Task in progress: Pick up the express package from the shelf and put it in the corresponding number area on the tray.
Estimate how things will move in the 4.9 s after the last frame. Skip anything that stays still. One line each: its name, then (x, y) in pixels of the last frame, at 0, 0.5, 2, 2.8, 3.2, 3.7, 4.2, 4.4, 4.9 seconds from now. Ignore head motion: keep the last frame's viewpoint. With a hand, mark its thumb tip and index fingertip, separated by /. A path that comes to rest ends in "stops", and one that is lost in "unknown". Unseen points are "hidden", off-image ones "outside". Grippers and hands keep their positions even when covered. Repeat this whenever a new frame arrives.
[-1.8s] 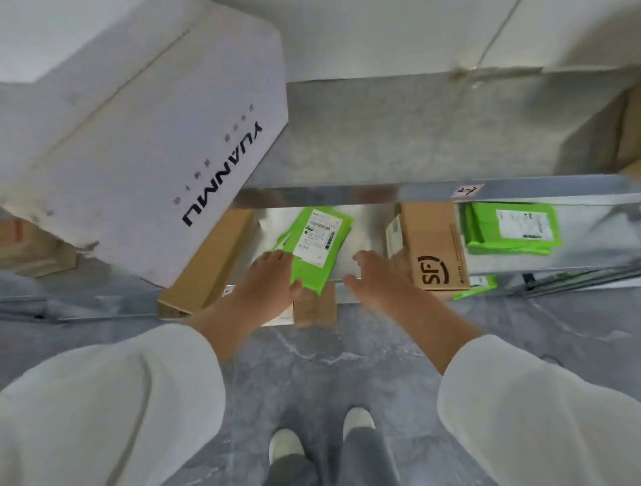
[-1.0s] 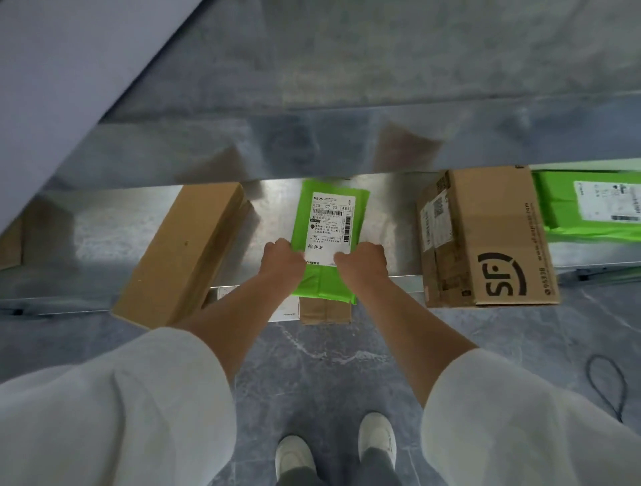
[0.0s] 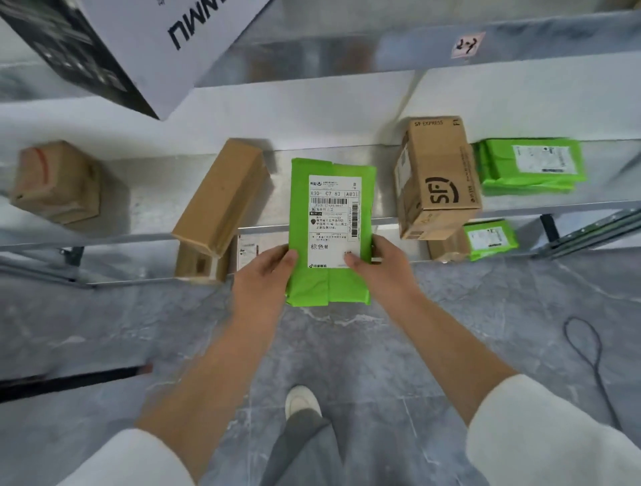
bunch of green mailer packages: (330, 231) outside hidden hidden hidden hidden hidden hidden hidden
left hand: (296, 252)/(297, 246) outside unknown
right hand: (345, 253)/(351, 239) outside unknown

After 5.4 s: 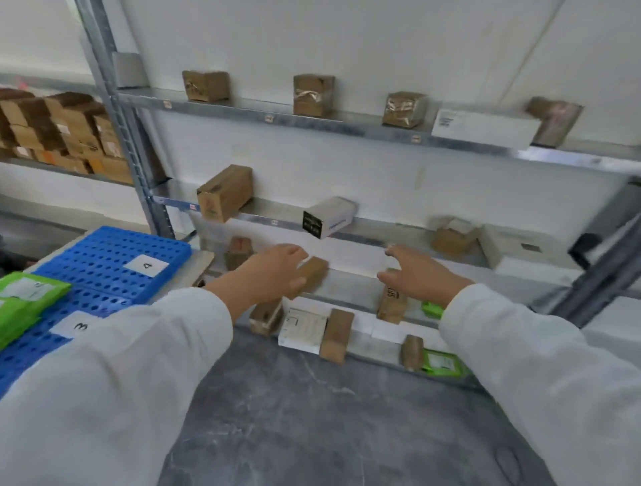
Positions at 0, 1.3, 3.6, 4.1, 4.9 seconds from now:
bunch of green mailer packages: (433, 310) (433, 310) (437, 323) (445, 319) (358, 259)
left hand: (308, 272)/(308, 248) (511, 296)/(507, 279) (427, 308)/(431, 317) (429, 304)/(434, 311) (361, 246)/(351, 252)
right hand: (375, 271)/(385, 249) (552, 307)/(560, 297) (465, 310)/(462, 314) (475, 307)/(471, 305) (398, 248)/(390, 246)

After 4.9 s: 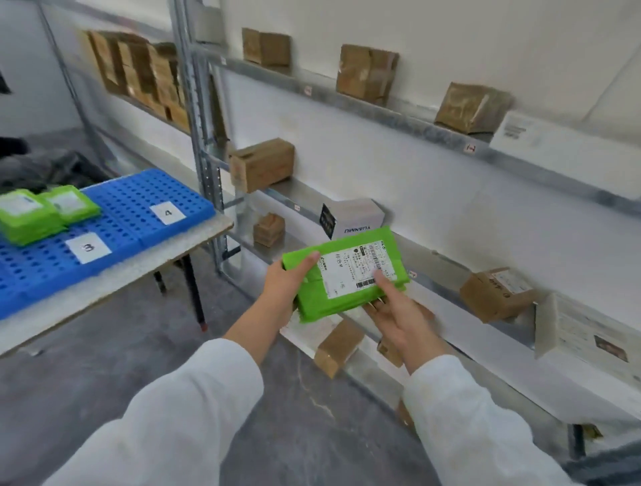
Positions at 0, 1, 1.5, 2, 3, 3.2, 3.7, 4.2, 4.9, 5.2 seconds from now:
bunch of green mailer packages: (347, 273) (200, 230) (118, 202) (30, 176) (35, 142) (44, 145) (57, 176) (64, 193) (48, 176) (48, 176)
left hand: (319, 257)/(311, 260) (176, 227)/(180, 223) (87, 200)/(97, 198) outside/(4, 184) (10, 146)/(12, 154) (19, 148)/(28, 152) (36, 173)/(33, 177) (23, 200)/outside (19, 172)/outside (18, 149)/(2, 134)
right hand: (370, 275)/(367, 270) (218, 225)/(214, 214) (136, 196)/(133, 191) (52, 170)/(55, 168) (52, 138)/(51, 134) (55, 138)/(57, 135) (67, 168)/(65, 170) (70, 181)/(77, 183) (57, 162)/(65, 163) (45, 141)/(55, 134)

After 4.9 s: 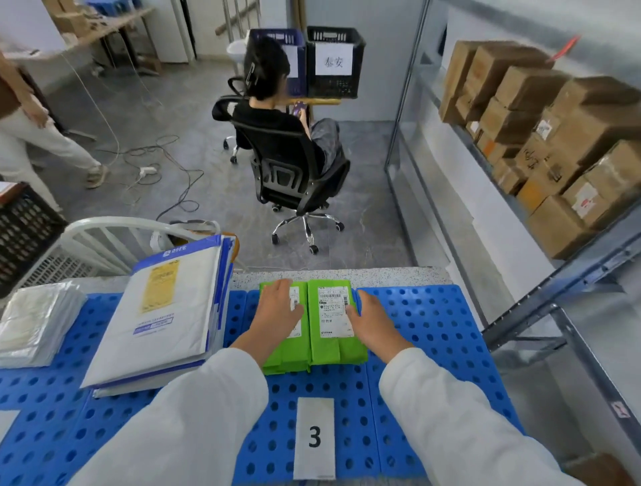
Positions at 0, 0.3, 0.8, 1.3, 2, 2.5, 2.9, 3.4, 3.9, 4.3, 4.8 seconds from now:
left hand: (302, 301)/(288, 276) (312, 308)/(309, 266) (403, 455)/(426, 368) unknown
right hand: (349, 302)/(357, 292) (349, 313)/(370, 288) outside/(528, 472) unknown

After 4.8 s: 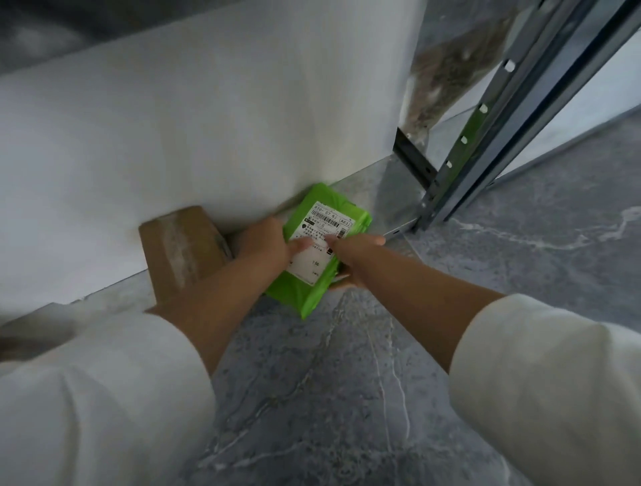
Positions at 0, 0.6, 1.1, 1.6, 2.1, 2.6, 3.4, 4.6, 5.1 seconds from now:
bunch of green mailer packages: (317, 248) (395, 288) hidden hidden hidden hidden hidden hidden hidden
left hand: (312, 237)/(294, 234) (356, 253)/(352, 273) unknown
right hand: (320, 236)/(355, 239) (447, 298)/(416, 281) unknown

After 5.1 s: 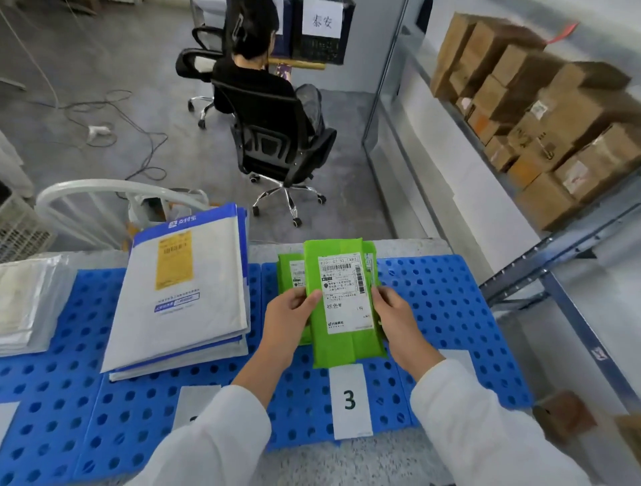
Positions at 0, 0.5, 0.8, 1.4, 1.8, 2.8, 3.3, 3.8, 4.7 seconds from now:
bunch of green mailer packages: (343, 302) (342, 285) (332, 282) (325, 287) (327, 287) (396, 351) hidden hidden hidden
left hand: (320, 294)/(321, 290) (319, 279)/(307, 282) (302, 274)/(294, 279) (292, 283)/(285, 282) (298, 289)/(283, 283) (567, 300)/(572, 244) outside unknown
right hand: (371, 288)/(362, 289) (369, 277)/(367, 275) (377, 272)/(372, 274) (364, 283)/(372, 272) (362, 286)/(376, 266) (594, 322)/(624, 284) unknown

